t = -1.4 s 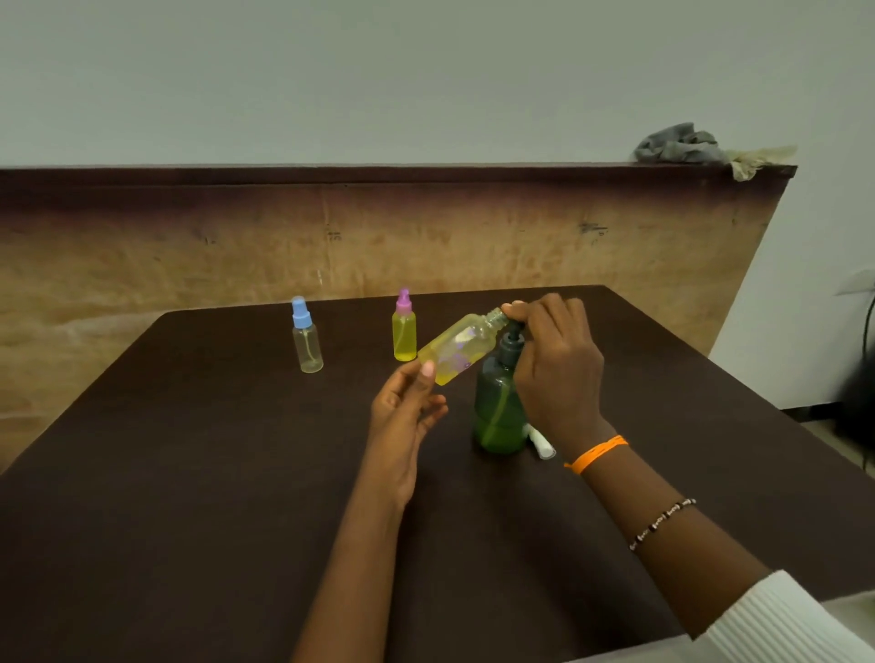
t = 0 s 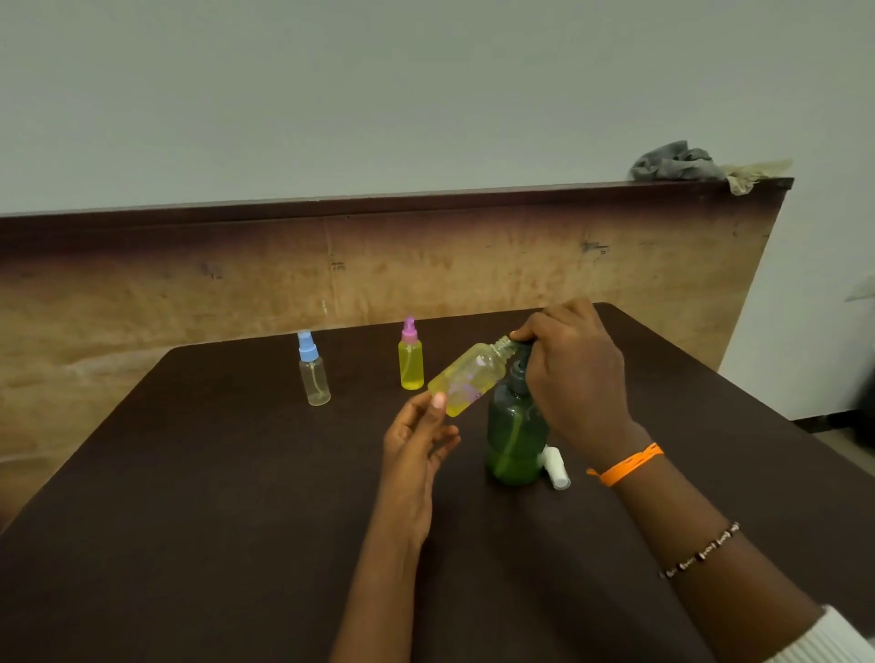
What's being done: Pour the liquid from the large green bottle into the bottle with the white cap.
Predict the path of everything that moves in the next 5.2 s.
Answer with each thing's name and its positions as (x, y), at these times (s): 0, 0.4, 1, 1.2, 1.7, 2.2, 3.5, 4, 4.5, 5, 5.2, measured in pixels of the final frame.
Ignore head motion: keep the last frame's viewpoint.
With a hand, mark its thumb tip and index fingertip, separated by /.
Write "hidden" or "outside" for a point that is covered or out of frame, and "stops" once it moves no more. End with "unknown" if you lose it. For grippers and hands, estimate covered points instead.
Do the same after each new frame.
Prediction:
right hand: (541, 335)/(520, 340) (542, 343)/(520, 339) (542, 338)/(523, 341) (538, 348)/(522, 346) (544, 350)/(525, 348) (544, 360)/(519, 344) (536, 324)/(516, 331) (538, 336)/(515, 335) (537, 340)/(514, 335) (543, 345)/(514, 337) (540, 365)/(515, 343)

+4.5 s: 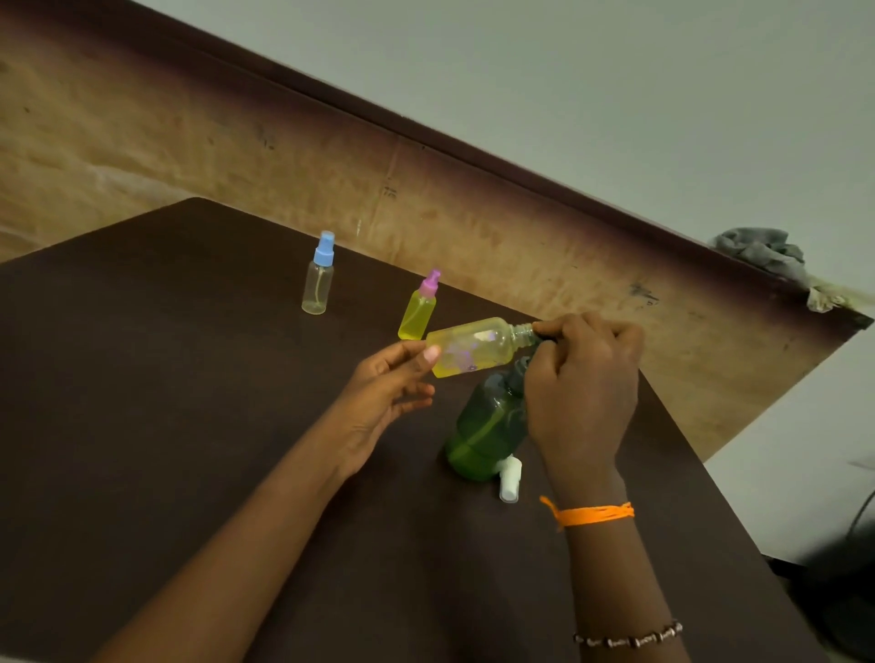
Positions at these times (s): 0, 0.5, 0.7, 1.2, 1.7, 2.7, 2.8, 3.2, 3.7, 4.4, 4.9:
right hand: (561, 343)/(537, 329) (564, 352)/(537, 331) (549, 372)/(533, 339) (543, 393)/(538, 335) (552, 364)/(537, 336) (546, 378)/(538, 342) (555, 365)/(540, 342) (546, 379)/(533, 336) (546, 383)/(538, 338) (572, 356)/(546, 335) (571, 356)/(543, 330)

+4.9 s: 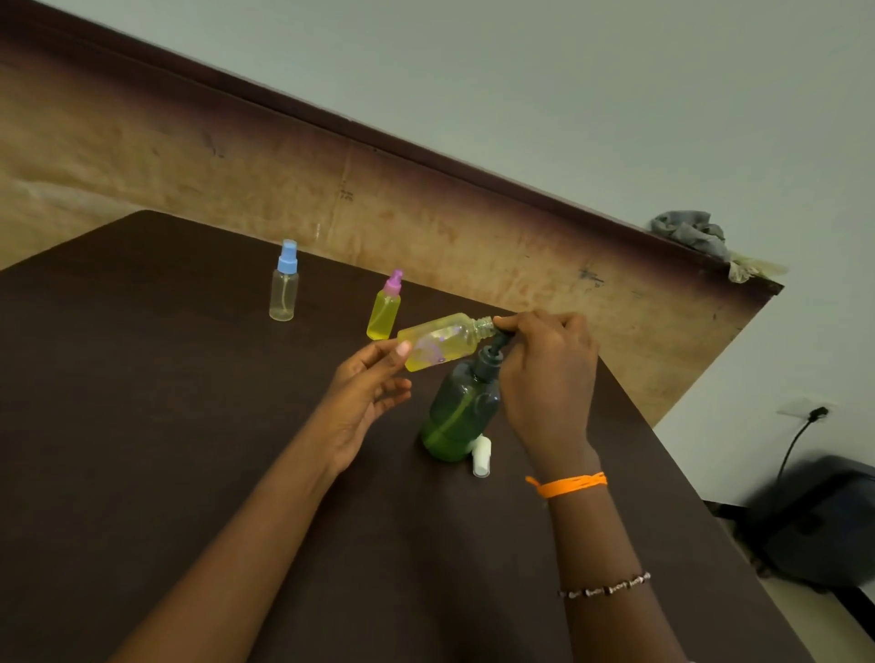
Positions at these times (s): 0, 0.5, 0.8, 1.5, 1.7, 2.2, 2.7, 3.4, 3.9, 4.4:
right hand: (524, 341)/(499, 320) (525, 324)/(498, 325) (506, 361)/(491, 331) (515, 345)/(495, 330) (512, 352)/(495, 325) (512, 355)/(496, 326) (516, 344)/(497, 324) (512, 351)/(494, 331) (511, 351)/(491, 331) (510, 346)/(493, 338)

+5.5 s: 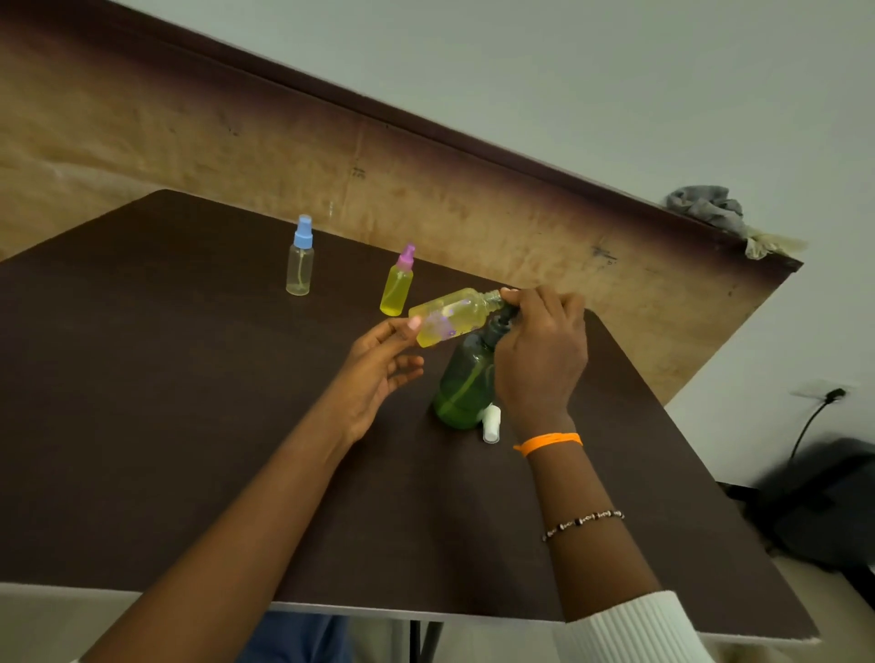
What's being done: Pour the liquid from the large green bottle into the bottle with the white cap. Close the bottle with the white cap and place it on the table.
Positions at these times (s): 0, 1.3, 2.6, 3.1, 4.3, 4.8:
clear bottle with purple print: (451, 316) (450, 319) (450, 331) (450, 329) (414, 301) (418, 303)
white spray cap with tube: (491, 424) (491, 424) (491, 424) (491, 424) (500, 421) (585, 324)
left hand: (420, 321)/(428, 322) (420, 322)/(428, 324) (418, 334)/(435, 337) (420, 333)/(436, 336) (389, 318)/(418, 320) (393, 319)/(420, 322)
right hand: (528, 313)/(506, 296) (520, 330)/(505, 299) (520, 330)/(505, 310) (519, 334)/(508, 308) (489, 425)/(497, 406) (577, 327)/(580, 302)

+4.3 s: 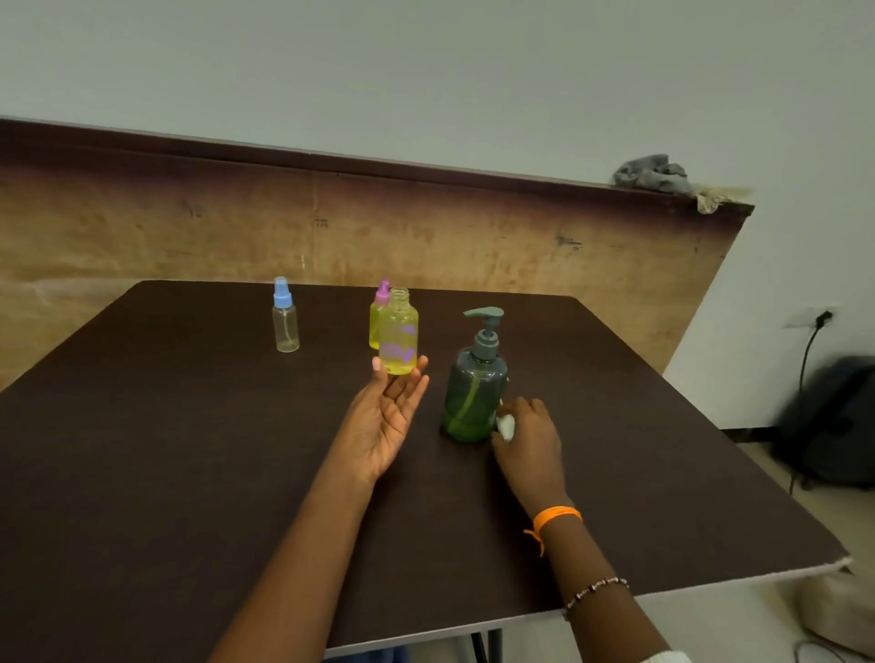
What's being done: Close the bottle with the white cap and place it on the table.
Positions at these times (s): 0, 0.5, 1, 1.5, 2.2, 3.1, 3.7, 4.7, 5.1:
clear bottle with purple print: (399, 335) (404, 337) (405, 336) (421, 337) (409, 333) (412, 332) (408, 321) (389, 332) (361, 333)
white spray cap with tube: (506, 427) (554, 323) (524, 290) (445, 283) (429, 275) (432, 283) (416, 263) (396, 271) (368, 275)
left hand: (380, 356)/(407, 352) (384, 356)/(409, 353) (384, 355)/(409, 352) (391, 354)/(415, 355) (378, 348)/(407, 349) (399, 350)/(405, 340) (380, 343)/(407, 337) (403, 363)/(376, 351) (385, 361)/(346, 353)
right hand: (498, 432)/(501, 412) (550, 325)/(546, 304) (518, 290)/(509, 276) (449, 300)/(425, 290) (420, 296)/(419, 283) (404, 282)/(442, 292) (395, 257)/(405, 259) (377, 283)/(378, 277) (352, 283)/(355, 282)

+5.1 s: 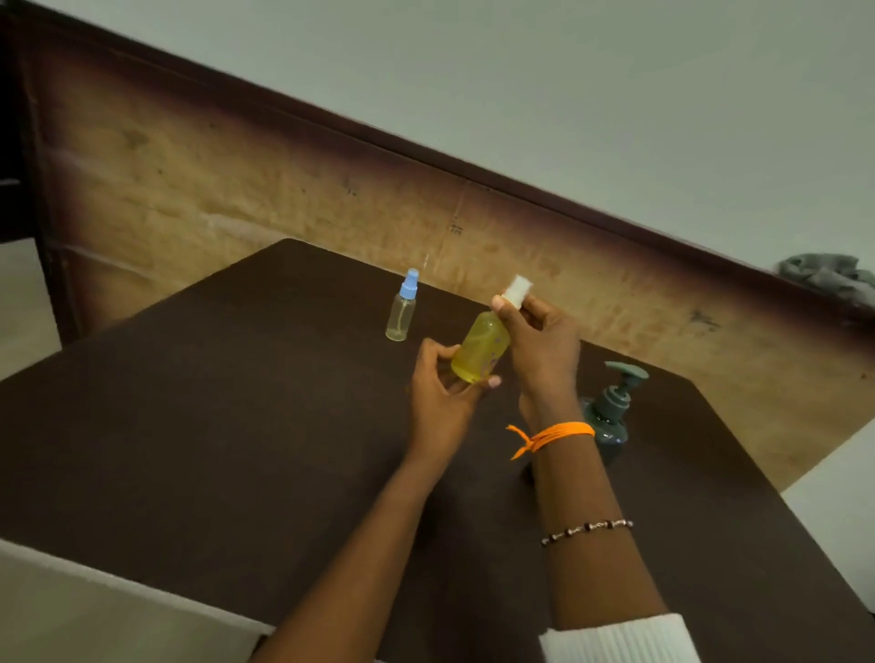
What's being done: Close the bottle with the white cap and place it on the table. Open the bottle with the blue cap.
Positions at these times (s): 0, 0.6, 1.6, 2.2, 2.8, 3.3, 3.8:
clear bottle with purple print: (481, 347) (443, 327) hidden hidden (442, 334) stops
white spray cap with tube: (515, 293) (461, 290) (453, 298) stops
slim plain clear bottle: (399, 319) (399, 319) (399, 319) (444, 320) (542, 420) (516, 394) (521, 399)
blue spray cap: (409, 284) (409, 284) (409, 282) (496, 291) (615, 381) (573, 372) (581, 376)
left hand: (497, 383)/(463, 362) (409, 344)/(403, 320) (368, 331)/(379, 307) (451, 342)/(447, 306) (521, 405)/(543, 447) (494, 390)/(514, 401) (500, 394)/(519, 406)
right hand: (494, 295)/(498, 295) (431, 335)/(452, 309) (406, 287)/(429, 252) (458, 281)/(495, 302) (582, 351)/(592, 405) (556, 351)/(575, 354) (573, 366)/(573, 363)

